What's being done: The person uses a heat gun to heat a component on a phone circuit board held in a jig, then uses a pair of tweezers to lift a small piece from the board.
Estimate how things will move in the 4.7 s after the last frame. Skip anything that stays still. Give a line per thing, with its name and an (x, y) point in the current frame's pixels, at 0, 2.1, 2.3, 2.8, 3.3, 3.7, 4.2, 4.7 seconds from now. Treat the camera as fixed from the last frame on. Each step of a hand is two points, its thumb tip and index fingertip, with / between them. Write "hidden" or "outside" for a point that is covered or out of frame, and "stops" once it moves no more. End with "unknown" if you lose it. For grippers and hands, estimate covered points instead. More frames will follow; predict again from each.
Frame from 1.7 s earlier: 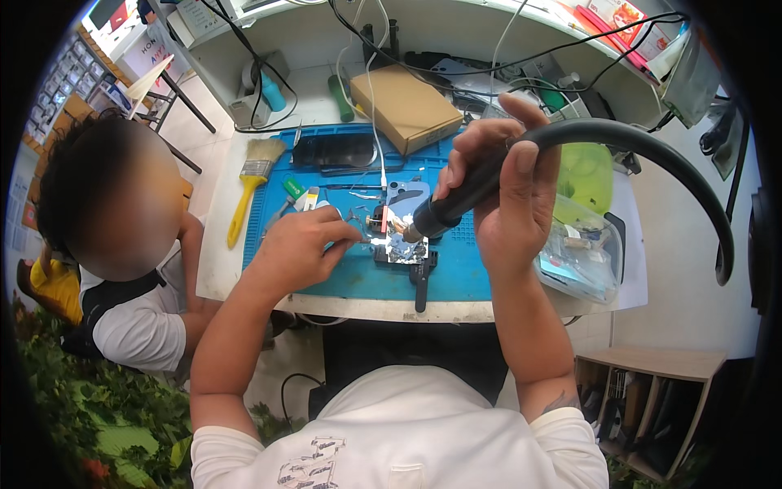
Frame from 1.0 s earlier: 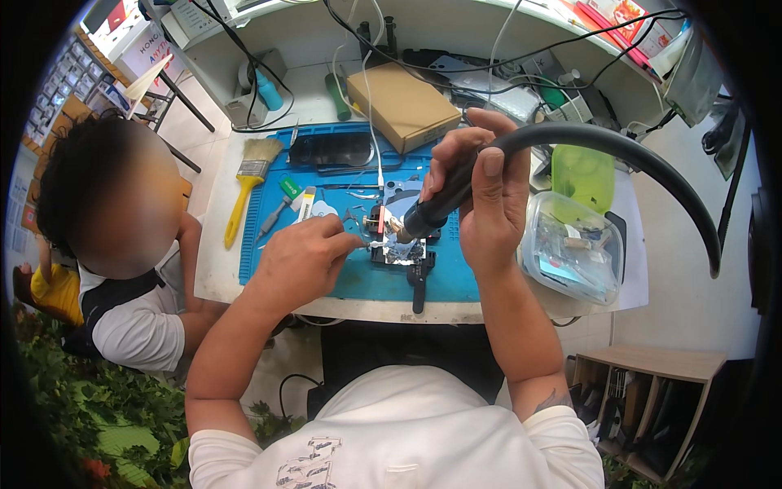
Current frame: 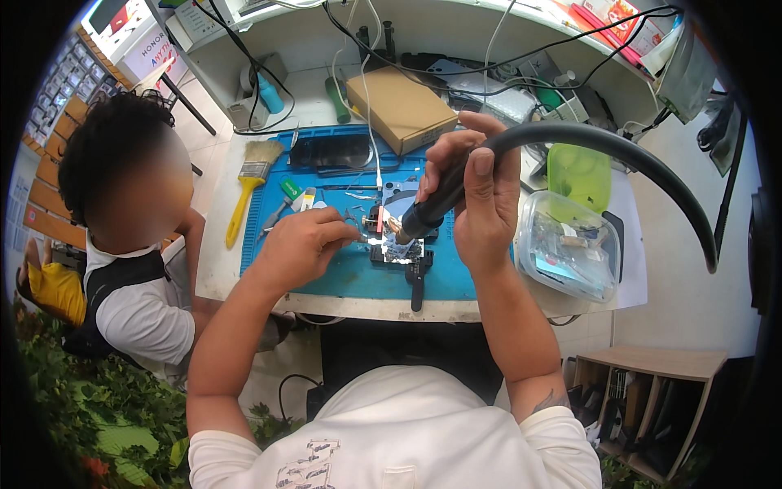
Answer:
black hot air gun with hose: (448, 192) (480, 212) (467, 204) (456, 194) stops
left hand: (340, 242)/(353, 237) (345, 260)/(361, 252) (345, 259)/(361, 250) (346, 257)/(360, 249) (351, 259)/(360, 250) (347, 260)/(360, 252) (350, 257)/(364, 248) (344, 261)/(356, 252)
right hand: (480, 153)/(463, 114) (524, 155)/(493, 113) (498, 154)/(476, 115) (481, 152)/(464, 114) stops

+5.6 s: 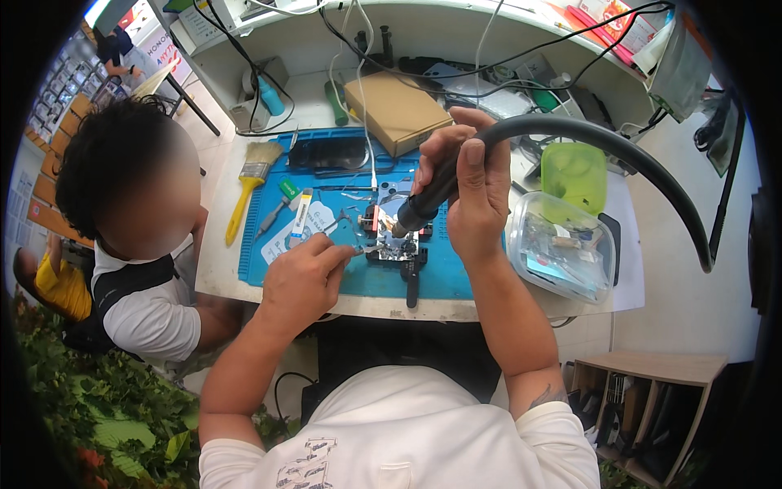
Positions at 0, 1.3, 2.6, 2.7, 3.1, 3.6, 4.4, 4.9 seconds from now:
black hot air gun with hose: (441, 187) (513, 195) (446, 180) (463, 184) (543, 214) (552, 224) (534, 219) (514, 217)
metal tweezers: (358, 252) (357, 249) (362, 242) (352, 249) (332, 226) (350, 214) stops
left hand: (341, 262)/(352, 253) (341, 262)/(350, 251) (347, 251)/(352, 245) (342, 255)/(347, 248) (339, 232)/(334, 221) (355, 223)/(353, 214) stops
right hand: (472, 145)/(458, 108) (584, 151)/(551, 104) (484, 142)/(466, 103) (505, 145)/(485, 104) (623, 189)/(587, 128) (630, 205)/(595, 144) (601, 192)/(568, 136) (576, 181)/(546, 127)

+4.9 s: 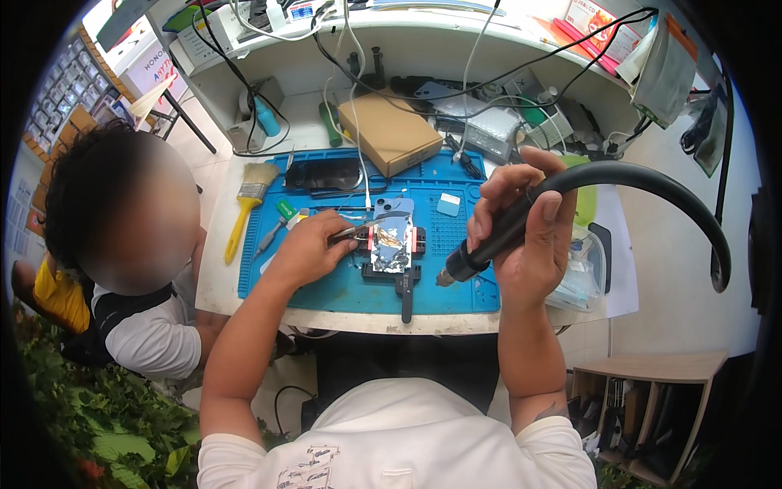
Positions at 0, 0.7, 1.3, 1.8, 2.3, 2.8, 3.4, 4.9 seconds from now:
black hot air gun with hose: (499, 235) (447, 208) (423, 197) stops
metal tweezers: (346, 232) (349, 262) (355, 258) stops
left hand: (353, 245)/(351, 235) (331, 273)/(339, 264) (337, 268)/(348, 261) (337, 270)/(349, 262) (335, 273)/(350, 262) (340, 274)/(356, 262) (333, 272)/(347, 261) (338, 266)/(353, 258)
right hand: (557, 198)/(528, 147) (486, 162)/(460, 124) (448, 159)/(430, 125) (438, 164)/(422, 130) (439, 164)/(422, 130) (446, 164)/(429, 130) stops

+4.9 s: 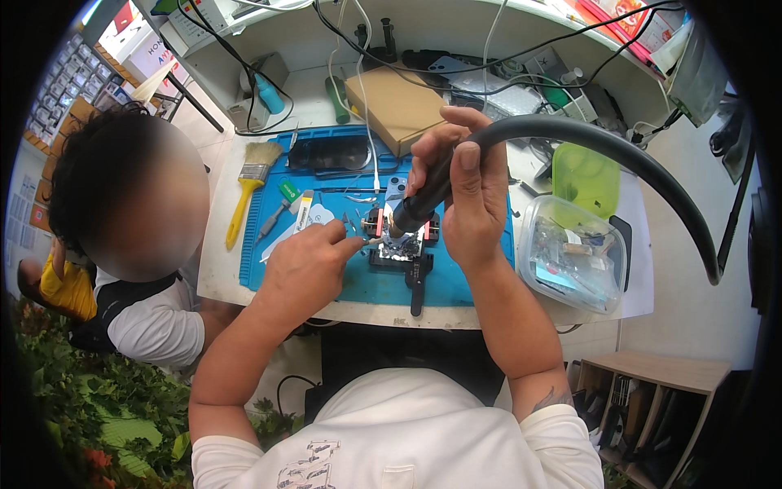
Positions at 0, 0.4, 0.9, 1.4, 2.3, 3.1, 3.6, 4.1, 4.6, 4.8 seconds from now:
black hot air gun with hose: (434, 187) (436, 187) (439, 186) (442, 185) (523, 224) (517, 225) (515, 224) (511, 226) (501, 224) (496, 220)

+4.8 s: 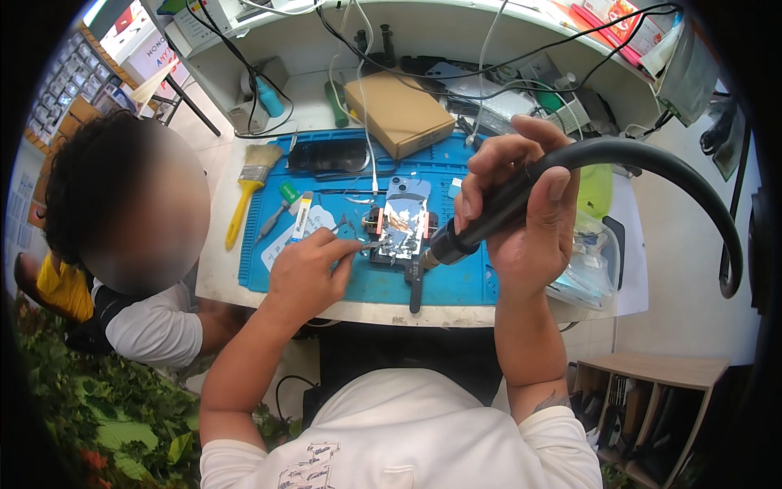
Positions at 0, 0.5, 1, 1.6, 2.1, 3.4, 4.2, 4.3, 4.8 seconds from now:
black hot air gun with hose: (494, 214) (445, 193) (450, 190) (449, 191) (471, 206) hidden (478, 209) stops
right hand: (567, 174)/(521, 115) (474, 157)/(460, 112) (484, 152)/(468, 111) (481, 153)/(463, 114) (519, 144)/(484, 111) unknown

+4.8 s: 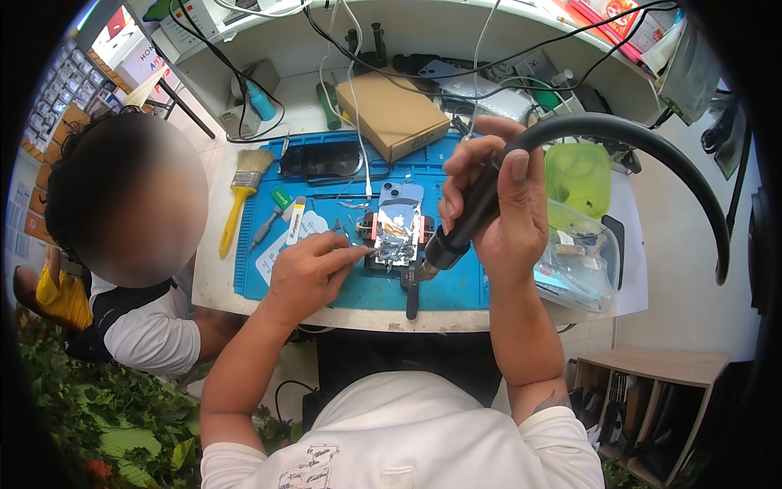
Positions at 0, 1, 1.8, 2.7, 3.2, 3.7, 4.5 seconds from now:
black hot air gun with hose: (475, 214) hidden (478, 214) (465, 198) stops
metal tweezers: (370, 251) (370, 252) (370, 244) (371, 239) (377, 226) stops
left hand: (349, 261)/(362, 250) (353, 261)/(364, 251) (348, 255)/(360, 244) (351, 244)/(362, 237) (355, 225)/(369, 221) stops

